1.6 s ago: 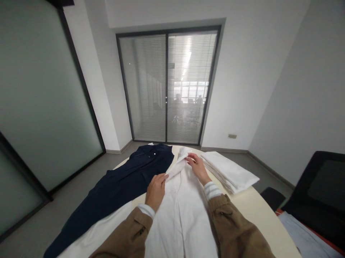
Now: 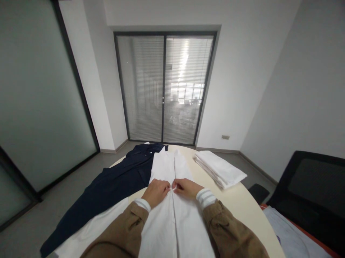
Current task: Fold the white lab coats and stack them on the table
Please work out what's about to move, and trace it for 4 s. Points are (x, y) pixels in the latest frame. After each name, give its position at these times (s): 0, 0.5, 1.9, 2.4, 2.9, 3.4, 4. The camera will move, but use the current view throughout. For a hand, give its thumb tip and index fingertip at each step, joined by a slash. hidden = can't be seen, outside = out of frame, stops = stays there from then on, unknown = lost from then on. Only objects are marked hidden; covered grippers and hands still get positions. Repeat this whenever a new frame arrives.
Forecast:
unfolded white lab coat: (172, 206) (175, 211) stops
left hand: (169, 189)/(169, 189) (172, 204)/(171, 203) (181, 233)/(186, 233) outside/(183, 255) (172, 204)/(175, 201) (168, 201)/(177, 187) (159, 181)/(162, 175)
right hand: (176, 192)/(174, 190) (176, 196)/(172, 188) (180, 190)/(176, 185) (175, 195)/(174, 180) (177, 194)/(176, 181) (176, 197)/(175, 184) (195, 177)/(194, 173)

